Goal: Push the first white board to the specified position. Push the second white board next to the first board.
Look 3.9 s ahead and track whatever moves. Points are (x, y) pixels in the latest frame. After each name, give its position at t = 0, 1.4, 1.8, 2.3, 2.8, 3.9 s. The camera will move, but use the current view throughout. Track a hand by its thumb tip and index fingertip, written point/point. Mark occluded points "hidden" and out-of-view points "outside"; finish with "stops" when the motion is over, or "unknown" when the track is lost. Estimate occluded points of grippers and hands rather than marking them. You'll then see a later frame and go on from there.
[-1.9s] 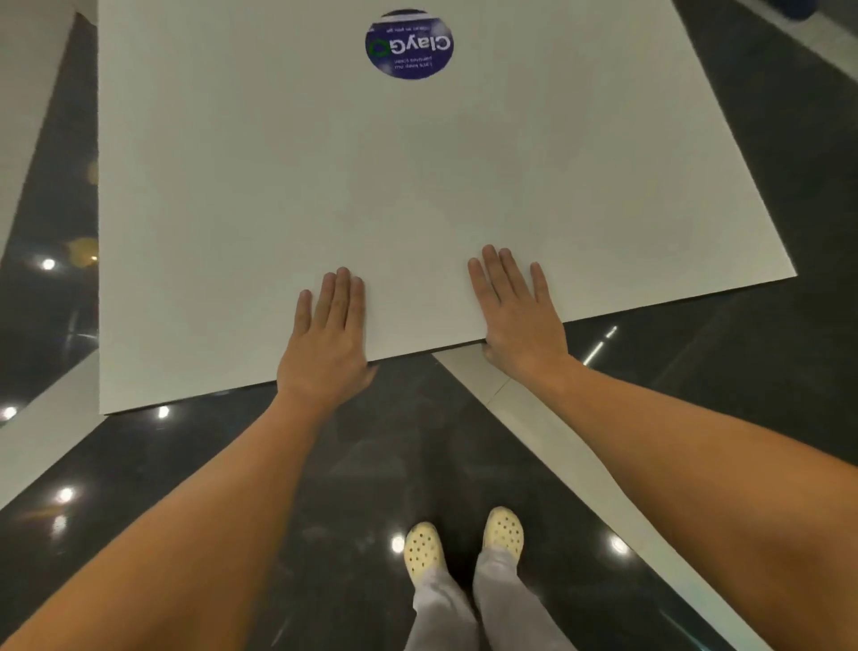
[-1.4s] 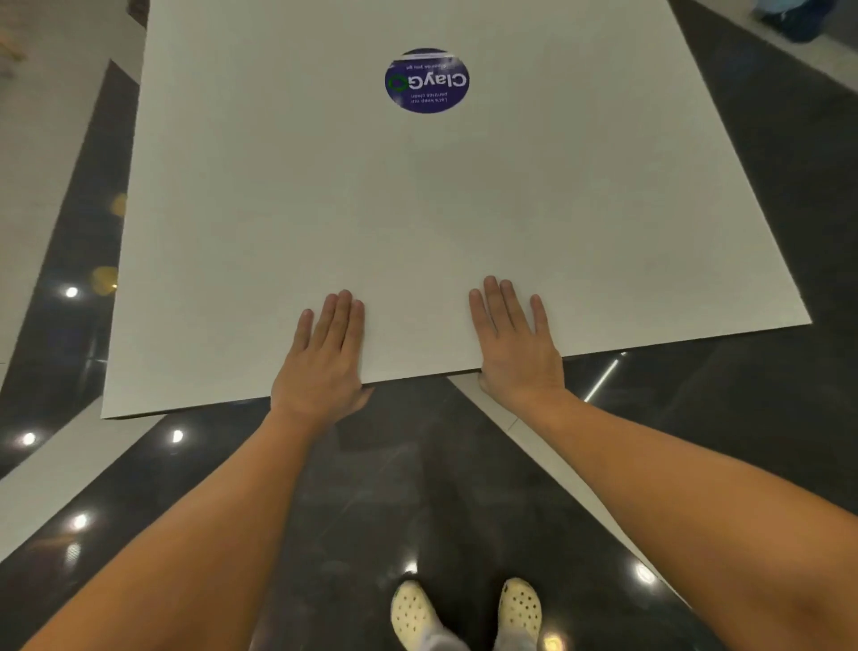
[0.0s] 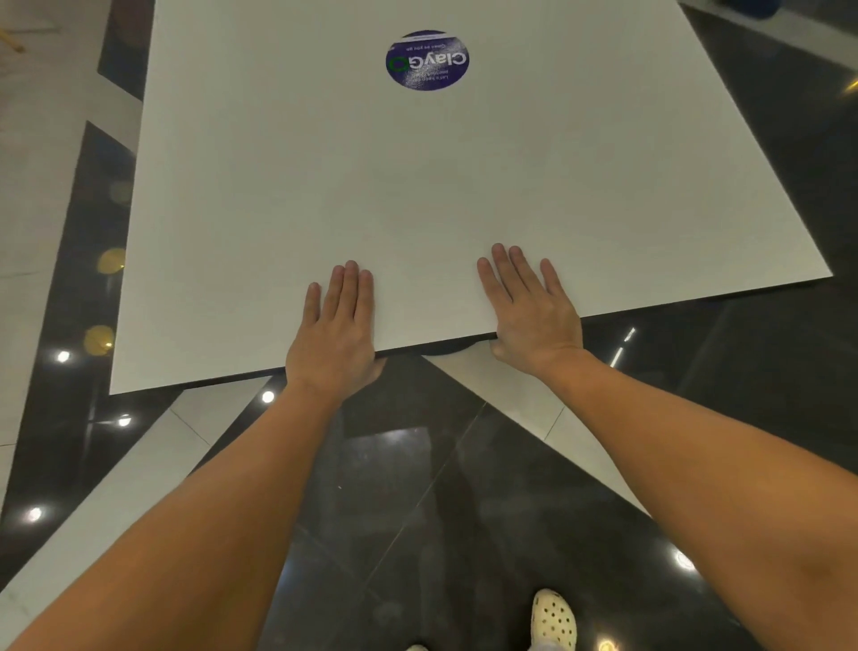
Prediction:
white square table with round purple sticker: (428, 78) (453, 123) stops
left hand: (379, 360)/(360, 276) outside outside outside outside outside
right hand: (491, 329)/(487, 255) outside outside outside outside outside

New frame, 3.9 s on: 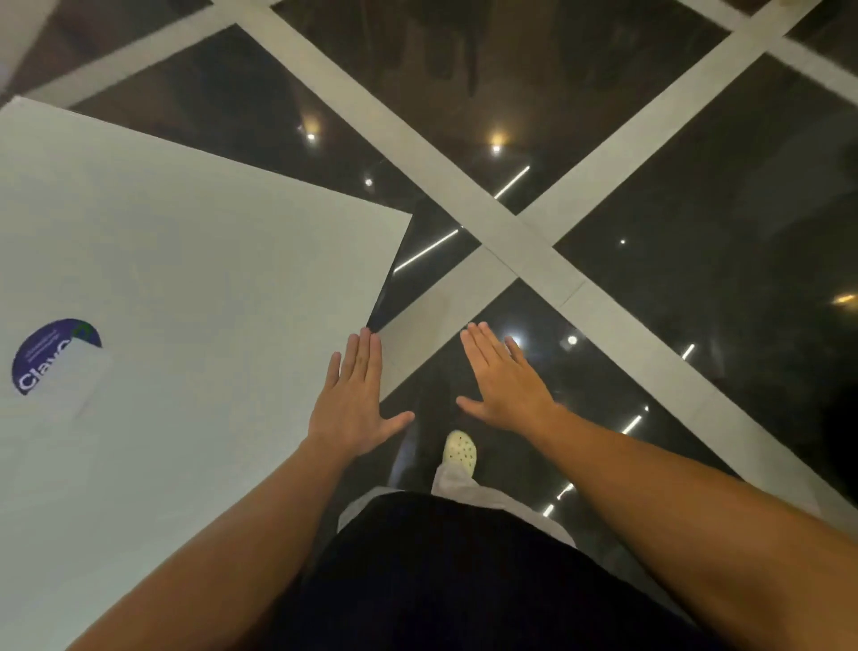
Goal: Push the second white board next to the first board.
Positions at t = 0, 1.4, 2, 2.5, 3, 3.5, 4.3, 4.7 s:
white square table with paper-covered purple sticker: (94, 362) (94, 362) (94, 362) (89, 391) (86, 388) (65, 405) (29, 435) (14, 454)
left hand: (418, 404)/(371, 330) (338, 107)/(274, 109) (232, 139)/(185, 166) (256, 180)/(214, 201) (261, 179)/(226, 212) (235, 182)/(208, 220) (180, 202)/(150, 235) (176, 215)/(144, 250)
right hand: (459, 396)/(468, 327) (343, 95)/(293, 69) (217, 129)/(154, 130) (179, 158)/(141, 171) (183, 164)/(140, 176) (153, 167)/(122, 198) (104, 192)/(67, 225) (94, 209)/(60, 239)

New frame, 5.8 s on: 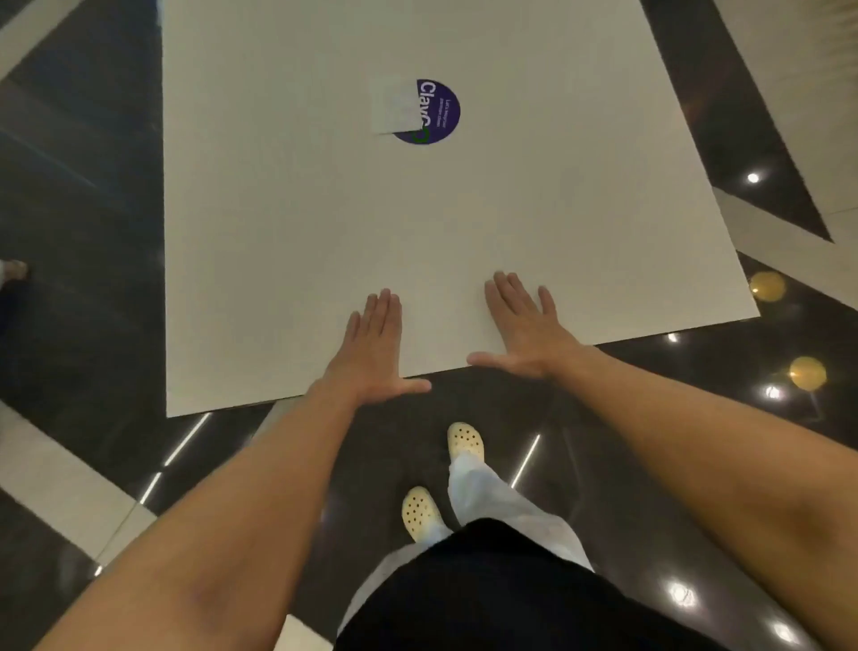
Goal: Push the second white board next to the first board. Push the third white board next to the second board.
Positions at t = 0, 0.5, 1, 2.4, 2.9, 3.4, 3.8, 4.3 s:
white square table with paper-covered purple sticker: (425, 121) (425, 121) (425, 121) (425, 121) (425, 121) (425, 121) (371, 174) (395, 158)
left hand: (430, 382)/(391, 294) (276, 383)/(211, 314) (69, 335)/(22, 264) (49, 111)/(62, 48) (77, 121)/(99, 72) (158, 113)/(182, 69) (193, 114)/(223, 77) (203, 113)/(238, 80)
right hand: (465, 358)/(486, 279) (315, 338)/(319, 268) (117, 307)/(124, 242) (54, 131)/(78, 104) (80, 186)/(104, 166) (174, 208)/(195, 179) (198, 214)/(223, 181) (210, 205)/(236, 181)

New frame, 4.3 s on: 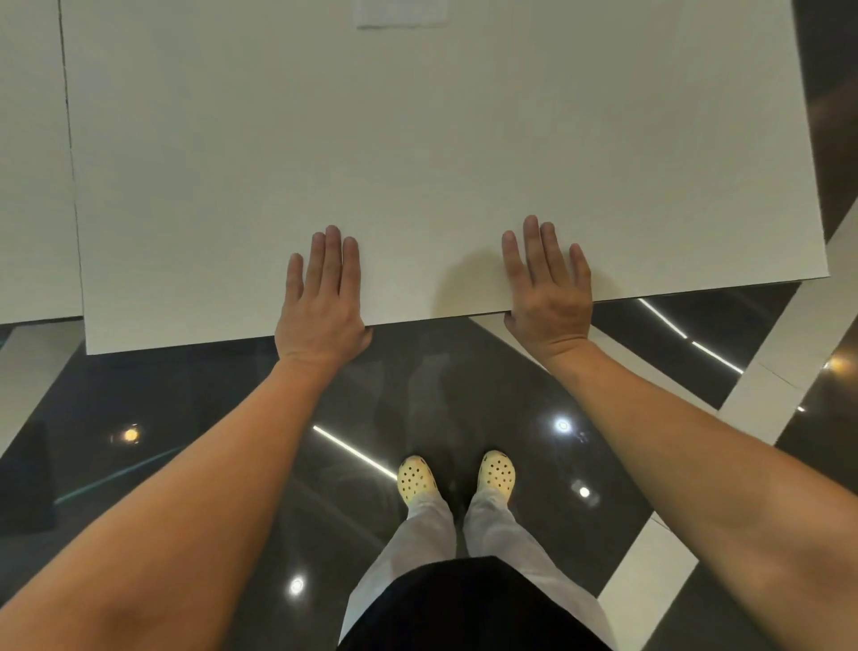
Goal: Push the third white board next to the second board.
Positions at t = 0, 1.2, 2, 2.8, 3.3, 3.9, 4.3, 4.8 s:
white square table with paper-covered purple sticker: (426, 81) (423, 30) outside outside stops
left hand: (362, 322)/(344, 240) (359, 283)/(340, 198) (350, 289)/(332, 197) outside outside outside outside (33, 349)/outside
right hand: (530, 279)/(516, 228) (520, 235)/(511, 184) (514, 259)/(508, 186) (150, 388)/(59, 322) outside (4, 364)/outside (97, 346)/(67, 268) (89, 336)/(87, 273)

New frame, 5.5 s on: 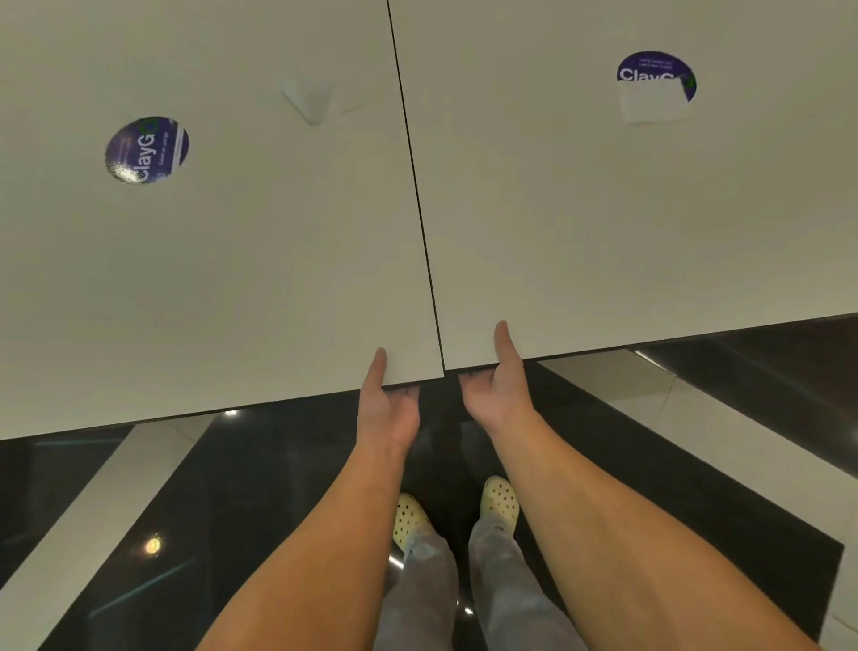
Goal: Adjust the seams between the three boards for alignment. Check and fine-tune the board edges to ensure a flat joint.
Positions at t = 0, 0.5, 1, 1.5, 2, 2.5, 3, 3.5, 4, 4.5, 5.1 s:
white square table with paper-covered purple sticker: (653, 97) (652, 105) (655, 101) (654, 100) (653, 99) (655, 97) (655, 97) (657, 94) (636, 91) stops
left hand: (392, 350)/(394, 347) (400, 346)/(395, 341) (404, 338)/(403, 336) (403, 339)/(400, 338) (401, 341)/(400, 339) (401, 339)/(399, 337) (402, 339)/(399, 337) (397, 346)/(400, 352) (425, 365)/(421, 370) (427, 363)/(428, 366) (549, 482)/(530, 449)
right hand: (490, 323)/(477, 325) (477, 329)/(481, 327) (482, 335)/(486, 332) (479, 332)/(489, 330) (476, 327)/(486, 329) (476, 329)/(485, 328) (474, 329)/(484, 328) (479, 335)/(471, 341) (465, 348)/(467, 357) (467, 349)/(465, 354) (644, 469)/(654, 457)

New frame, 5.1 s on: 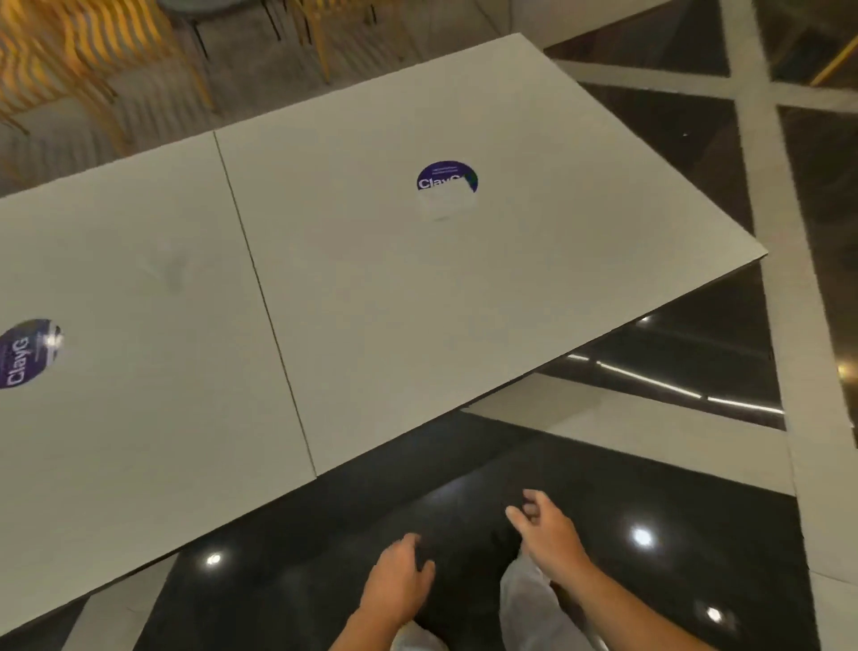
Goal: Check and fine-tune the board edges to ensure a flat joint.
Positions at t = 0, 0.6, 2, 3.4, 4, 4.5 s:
left hand: (442, 546)/(427, 518) (771, 291)/(773, 243) outside outside outside (216, 56)/(202, 56)
right hand: (518, 505)/(533, 489) (782, 300)/(836, 263) outside outside outside (198, 51)/(162, 55)

